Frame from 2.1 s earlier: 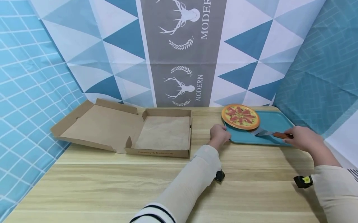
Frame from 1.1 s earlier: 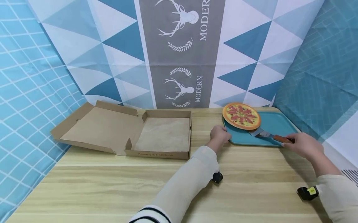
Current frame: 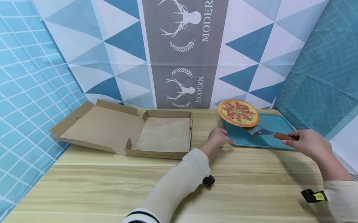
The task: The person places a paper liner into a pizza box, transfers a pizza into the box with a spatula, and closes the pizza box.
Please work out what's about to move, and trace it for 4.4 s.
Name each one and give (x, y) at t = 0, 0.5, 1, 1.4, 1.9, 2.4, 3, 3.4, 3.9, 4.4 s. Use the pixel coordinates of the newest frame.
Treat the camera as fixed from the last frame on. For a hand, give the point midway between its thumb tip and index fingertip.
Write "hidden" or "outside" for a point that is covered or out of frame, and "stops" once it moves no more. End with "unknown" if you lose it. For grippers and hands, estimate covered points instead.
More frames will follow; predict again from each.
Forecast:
round toy pizza: (238, 113) (230, 109) (219, 107) (209, 106) (201, 108) (194, 110) (185, 113) (178, 115) (173, 117) (166, 121)
metal spatula with wooden handle: (259, 130) (252, 126) (243, 123) (234, 122) (226, 124) (220, 126) (211, 128) (203, 128) (197, 130) (190, 132)
left hand: (229, 138) (230, 140) (222, 141) (215, 143) (203, 144) (192, 149) (179, 147) (161, 146) (135, 139) (122, 138)
right hand: (286, 139) (282, 135) (270, 130) (262, 128) (255, 129) (248, 131) (237, 131) (229, 132) (221, 132) (212, 135)

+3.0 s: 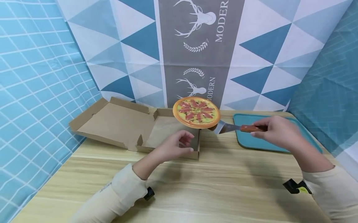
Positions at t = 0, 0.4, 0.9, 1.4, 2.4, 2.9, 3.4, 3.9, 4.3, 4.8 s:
round toy pizza: (196, 113) (190, 114) (184, 116) (178, 119) (174, 125) (175, 126) (180, 123) (178, 126) (175, 129) (175, 129)
metal spatula with wooden handle: (222, 128) (215, 128) (208, 129) (201, 131) (197, 133) (197, 132) (202, 128) (200, 130) (197, 131) (197, 131)
left hand: (190, 145) (172, 143) (147, 136) (134, 134) (135, 139) stops
right hand: (249, 132) (241, 133) (232, 133) (223, 135) (215, 135) (215, 131) (222, 127) (219, 128) (215, 128) (215, 125)

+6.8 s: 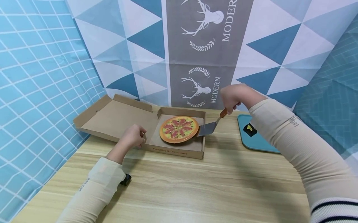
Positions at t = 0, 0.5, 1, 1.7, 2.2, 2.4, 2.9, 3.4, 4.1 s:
metal spatula with wooden handle: (210, 128) (211, 126) (216, 125) (224, 123) (223, 129) (227, 129) (239, 130) (249, 134) (261, 129)
left hand: (140, 137) (139, 137) (140, 137) (143, 134) (143, 134) (145, 135) (154, 135) (156, 135) (158, 137)
right hand: (229, 113) (228, 106) (234, 104) (249, 115) (253, 130) (258, 132) (270, 136) (279, 139) (291, 138)

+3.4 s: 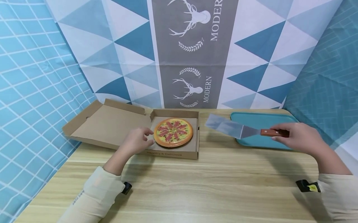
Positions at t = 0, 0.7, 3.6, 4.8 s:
metal spatula with wooden handle: (242, 131) (252, 126) hidden (281, 134)
left hand: (149, 138) (151, 140) (151, 142) (146, 147)
right hand: (270, 135) (282, 133) unknown

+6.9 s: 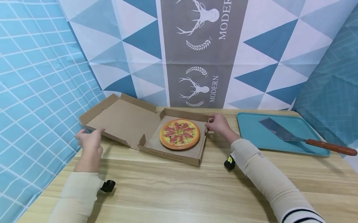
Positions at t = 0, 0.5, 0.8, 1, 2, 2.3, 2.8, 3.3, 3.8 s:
round toy pizza: (180, 134) (180, 134) (179, 134) (179, 134) (180, 136) (181, 137) (181, 139) (182, 140) (183, 142)
cardboard pizza box: (153, 129) (153, 129) (153, 128) (153, 128) (155, 125) (156, 124) (159, 125) (162, 124) (167, 123)
left hand: (90, 128) (99, 128) (100, 126) (104, 123) (117, 119) (120, 115) (124, 111) (128, 107) (135, 105)
right hand: (205, 120) (205, 121) (205, 121) (206, 120) (208, 123) (210, 127) (213, 133) (214, 136) (218, 143)

